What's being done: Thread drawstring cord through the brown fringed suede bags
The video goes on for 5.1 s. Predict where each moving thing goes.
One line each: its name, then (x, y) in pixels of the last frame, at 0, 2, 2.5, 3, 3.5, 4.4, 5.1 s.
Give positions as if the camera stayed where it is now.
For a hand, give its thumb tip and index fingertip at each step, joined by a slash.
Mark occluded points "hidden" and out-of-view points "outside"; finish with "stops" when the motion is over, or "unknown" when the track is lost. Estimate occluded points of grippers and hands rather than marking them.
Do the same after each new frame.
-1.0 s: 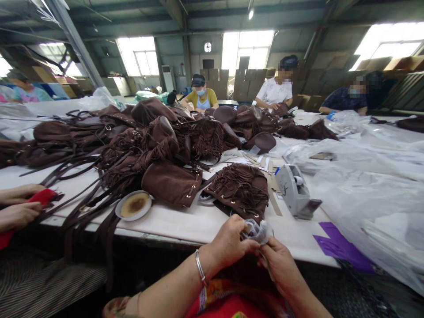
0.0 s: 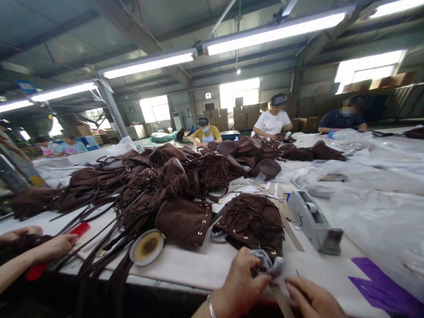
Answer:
long strap in gray-white wrapping: (267, 263) (267, 270) (266, 266) (264, 270) (267, 276) (262, 273) (260, 272)
right hand: (284, 283)/(281, 285) (274, 269)/(269, 278) (276, 262)/(270, 262) (270, 263)/(272, 282) (268, 270)/(273, 283) (271, 273)/(268, 282) (264, 268)/(266, 277)

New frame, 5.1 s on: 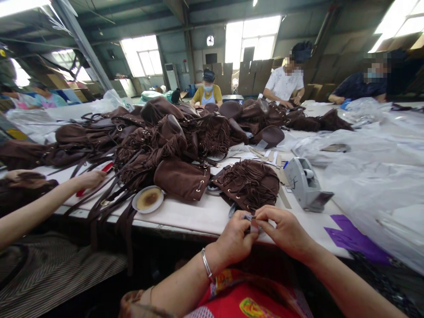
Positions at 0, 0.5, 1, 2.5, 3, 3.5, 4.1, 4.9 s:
long strap in gray-white wrapping: (252, 223) (249, 222) (250, 222) (259, 221) (261, 217) (265, 218) (263, 217) (260, 217)
left hand: (257, 230)/(259, 233) (256, 230)/(257, 235) (255, 233)/(256, 236) (266, 233)/(256, 238) (262, 225)/(263, 232) (268, 224)/(267, 230) (264, 223)/(267, 228) (258, 230)/(263, 226)
right hand: (257, 220)/(257, 227) (256, 221)/(257, 230) (256, 224)/(257, 229) (263, 235)/(257, 228) (339, 191)/(334, 188) (325, 181)/(325, 187) (327, 204)/(329, 208) (261, 223)/(263, 237)

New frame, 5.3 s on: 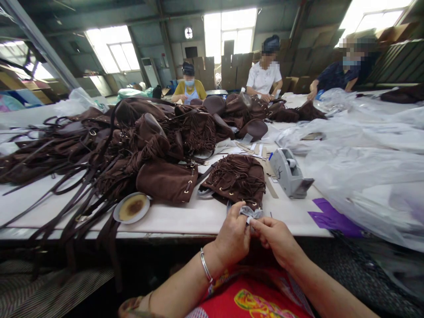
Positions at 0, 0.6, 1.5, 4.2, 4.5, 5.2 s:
long strap in gray-white wrapping: (250, 214) (251, 214) (250, 208) (243, 210) (251, 213) (259, 207)
left hand: (248, 227)/(253, 223) (249, 225)/(255, 216) (248, 213)/(249, 221) unknown
right hand: (250, 220)/(257, 231) (252, 226)/(251, 230) (248, 216)/(247, 220) (248, 179)/(249, 177) (261, 213)/(263, 202) (300, 208)/(290, 200)

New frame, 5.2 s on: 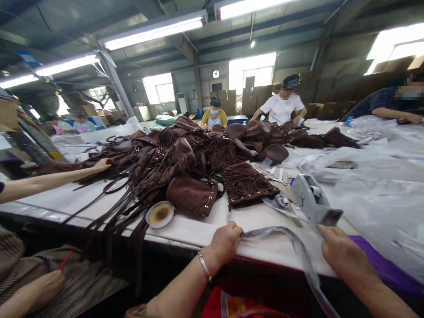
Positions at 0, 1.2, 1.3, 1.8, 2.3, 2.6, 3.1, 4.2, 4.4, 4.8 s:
long strap in gray-white wrapping: (278, 231) (243, 244) (242, 244) (245, 247) (245, 243) (249, 244) (252, 245) (252, 247) (253, 244) (253, 242)
left hand: (238, 238)/(240, 238) (221, 227)/(229, 223) (219, 224)/(225, 222) (223, 219)/(222, 218) (219, 215)/(224, 209) (225, 212)/(228, 213) (225, 209)/(229, 209) (228, 214)/(231, 215) (226, 212)/(230, 213) (226, 207)/(230, 209)
right hand: (328, 241)/(316, 229) (259, 260)/(258, 269) (259, 261)/(259, 270) (261, 263)/(262, 272) (264, 261)/(266, 272) (273, 269)/(275, 279) stops

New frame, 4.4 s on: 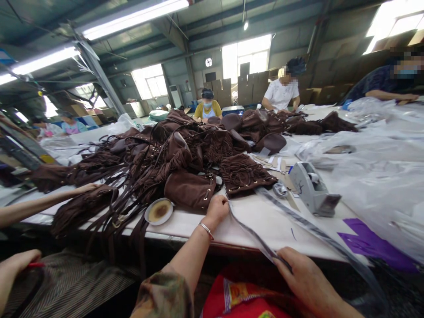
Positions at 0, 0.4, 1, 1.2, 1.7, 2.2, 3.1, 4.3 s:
long strap in gray-white wrapping: (253, 234) (252, 232) (253, 233) (250, 236) (248, 232) (250, 232) (258, 240) (236, 225)
left hand: (225, 204)/(229, 205) (225, 200)/(229, 201) (224, 198)/(228, 199) (225, 197)/(229, 198) (222, 193)/(225, 195) (222, 194)/(227, 194) (257, 246)/(251, 243) (197, 221)/(202, 221)
right hand: (275, 258)/(278, 268) (274, 259)/(277, 267) (275, 263)/(271, 264) (271, 260)/(267, 263) (273, 266)/(263, 262) (278, 271)/(271, 269) (262, 245)/(259, 248) (276, 234)/(279, 241)

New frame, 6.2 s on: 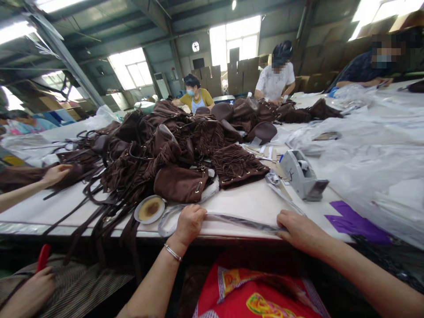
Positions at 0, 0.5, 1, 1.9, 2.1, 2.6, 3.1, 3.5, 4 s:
long strap in gray-white wrapping: (241, 222) (241, 218) (250, 222) (259, 221) (261, 223) (277, 222) (257, 222) (251, 214) (225, 214)
left hand: (204, 213)/(206, 215) (204, 213)/(205, 216) (238, 226)/(244, 212) (250, 220)/(251, 224) (264, 229)/(261, 221) (260, 223)/(256, 224) (212, 220)/(210, 222) (204, 215)/(211, 207) (265, 221)/(265, 221)
right hand: (280, 231)/(283, 232) (281, 219)/(281, 225) (262, 220)/(263, 225) (268, 217)/(270, 223) (267, 217)/(270, 224) (301, 225)/(302, 230) (314, 221)/(316, 227) (303, 216)/(304, 223) (279, 214)/(276, 216)

